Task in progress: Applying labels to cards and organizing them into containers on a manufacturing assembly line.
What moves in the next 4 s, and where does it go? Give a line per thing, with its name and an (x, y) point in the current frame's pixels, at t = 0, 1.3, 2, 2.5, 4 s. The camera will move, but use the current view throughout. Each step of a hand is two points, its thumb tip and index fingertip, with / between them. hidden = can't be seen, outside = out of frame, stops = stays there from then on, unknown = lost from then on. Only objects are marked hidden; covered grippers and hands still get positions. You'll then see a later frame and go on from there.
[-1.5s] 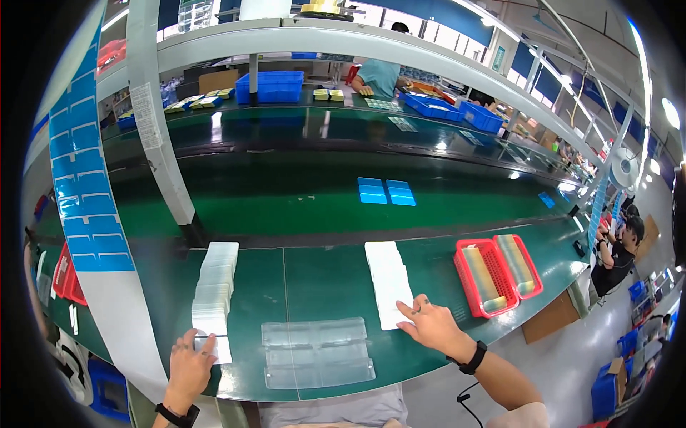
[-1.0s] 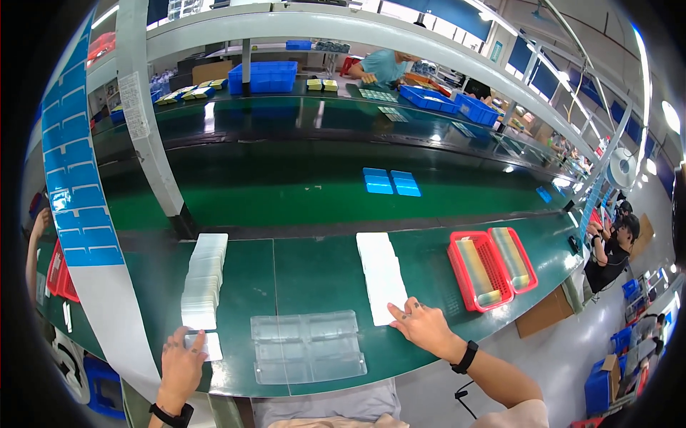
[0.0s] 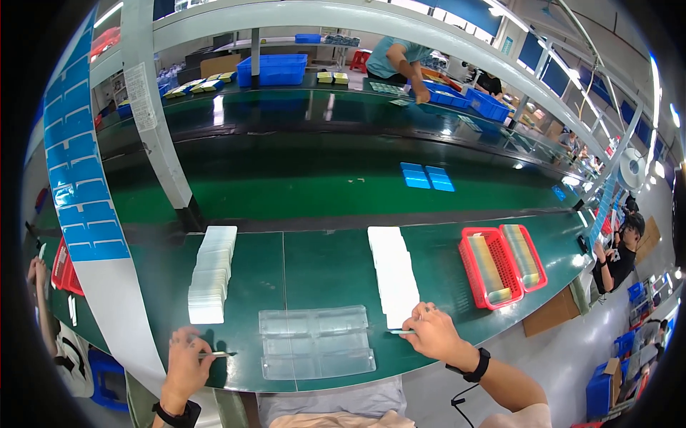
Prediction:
small bunch of white cards: (214, 354) (283, 352) (297, 341) (293, 341) (278, 338)
small bunch of white cards: (401, 332) (354, 349) (327, 338) (334, 339) (337, 337)
left hand: (210, 359)/(205, 352) (279, 353)/(283, 347) (289, 340)/(296, 335) (292, 326)/(295, 313) (303, 396)/(291, 363)
right hand: (404, 336)/(407, 327) (357, 346)/(353, 339) (336, 335)/(336, 331) (329, 317)/(330, 308) (330, 397)/(331, 367)

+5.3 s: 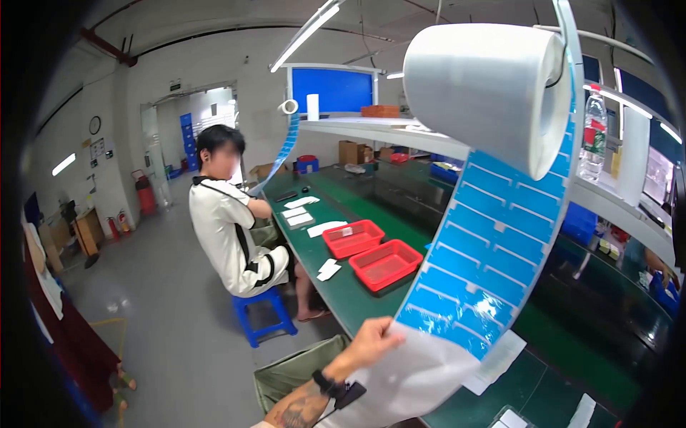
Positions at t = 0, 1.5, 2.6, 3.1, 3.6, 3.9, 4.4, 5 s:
blue six-label sheet: (450, 316) outside outside stops
left hand: (405, 336)/(404, 334) outside (494, 413)/(494, 411) (493, 413)/(492, 412) outside outside outside outside

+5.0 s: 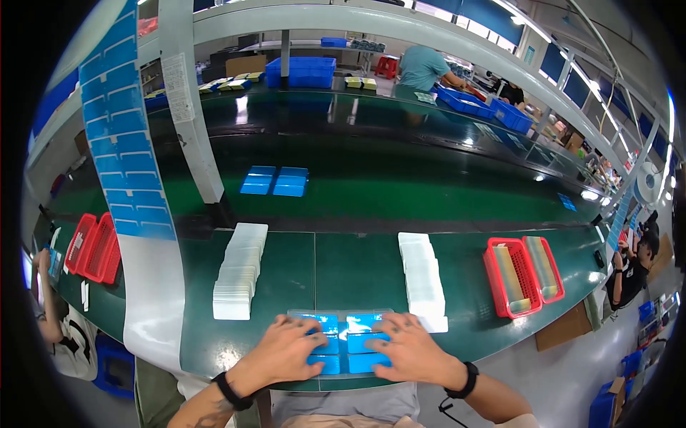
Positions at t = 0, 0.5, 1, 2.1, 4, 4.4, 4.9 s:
fanned row of white cards: (240, 271) (240, 271) (240, 271) (240, 267) (238, 286) stops
blue six-label sheet: (343, 343) (339, 341) (342, 343) (497, 197) stops
small bunch of white cards: hidden hidden hidden hidden (432, 360) (425, 364) (434, 374)
left hand: (318, 361)/(316, 347) (331, 362)/(331, 346) (311, 385)/(278, 339) (239, 296)/(228, 264) (245, 326)/(231, 290) (238, 361)/(225, 328) (230, 365)/(217, 339)
right hand: (376, 362)/(370, 346) (342, 361)/(341, 341) (385, 344)/(396, 351) (414, 293)/(420, 265) (419, 324)/(422, 292) (429, 358)/(424, 336) (436, 380)/(433, 370)

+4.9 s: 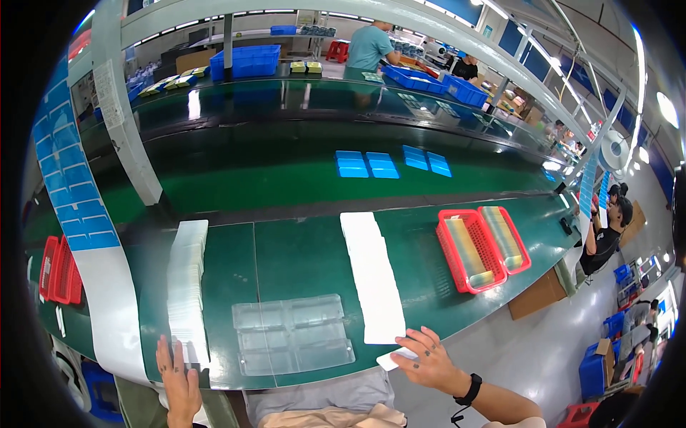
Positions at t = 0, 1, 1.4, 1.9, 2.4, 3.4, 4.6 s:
small bunch of white cards: (193, 356) (190, 357) (190, 356) (184, 348) (225, 343) (274, 338) (261, 337)
small bunch of white cards: (394, 358) (384, 337) (382, 338) (386, 344) (348, 337) (303, 333) (313, 331)
left hand: (191, 370)/(175, 345) (194, 362)/(188, 341) (196, 362)/(191, 340) (186, 365)/(178, 356) (225, 340)/(232, 339) (264, 335)/(272, 330) (286, 373)/(276, 339)
right hand: (398, 364)/(392, 355) (391, 339)/(393, 326) (390, 339)/(392, 325) (394, 346)/(398, 340) (346, 336)/(344, 334) (315, 326)/(313, 322) (314, 378)/(313, 340)

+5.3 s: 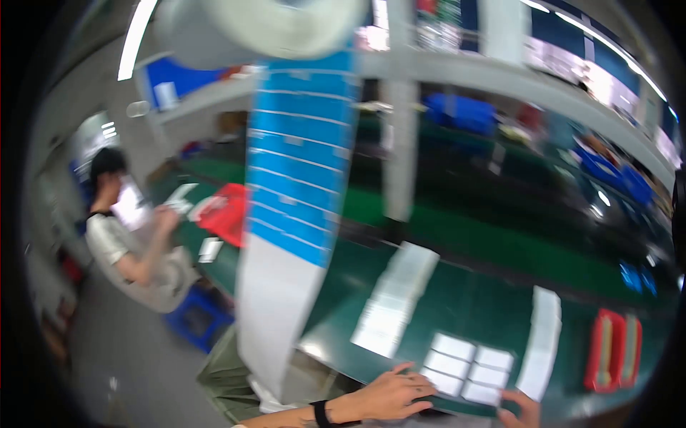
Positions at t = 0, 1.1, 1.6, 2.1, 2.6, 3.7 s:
blue label strip on white backing: (295, 177) (292, 218) (331, 177) (300, 183) stops
blue six-label sheet: hidden (313, 366) (467, 356) (426, 421) (383, 396) (464, 370)
left hand: (420, 400)/(427, 380) (298, 420)/(291, 403) (257, 339)/(249, 321) (399, 411)/(434, 413) (404, 391)/(440, 387) (421, 343)/(424, 340)
right hand: (496, 417)/(499, 400) (269, 410)/(268, 393) (544, 387)/(548, 369) outside (454, 420)/(450, 417) (500, 382)/(497, 377)

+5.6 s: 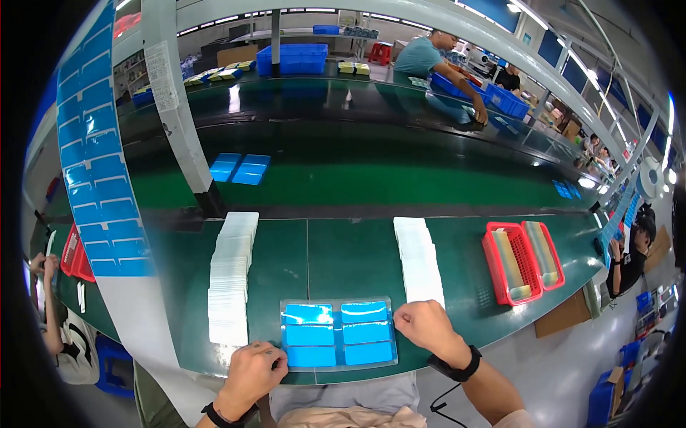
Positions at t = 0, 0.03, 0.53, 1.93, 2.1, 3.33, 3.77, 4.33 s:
blue six-label sheet: (338, 335) (338, 334) (336, 334) (308, 342) (328, 275) (449, 162) stops
small bunch of white cards: hidden hidden hidden hidden hidden (424, 334) (428, 333) (446, 339)
left hand: (282, 361)/(282, 359) (282, 362)/(282, 358) (285, 361)/(284, 357) (307, 376)/(267, 327) (300, 373)/(272, 328) (224, 359)/(225, 339) (228, 356)/(229, 336) (225, 351)/(223, 351)
right hand: (398, 319)/(398, 319) (401, 322)/(400, 322) (403, 356)/(405, 353) (365, 342)/(379, 351) (383, 240)/(387, 249) (427, 338)/(431, 322) (428, 335)/(436, 310) (445, 331)/(441, 333)

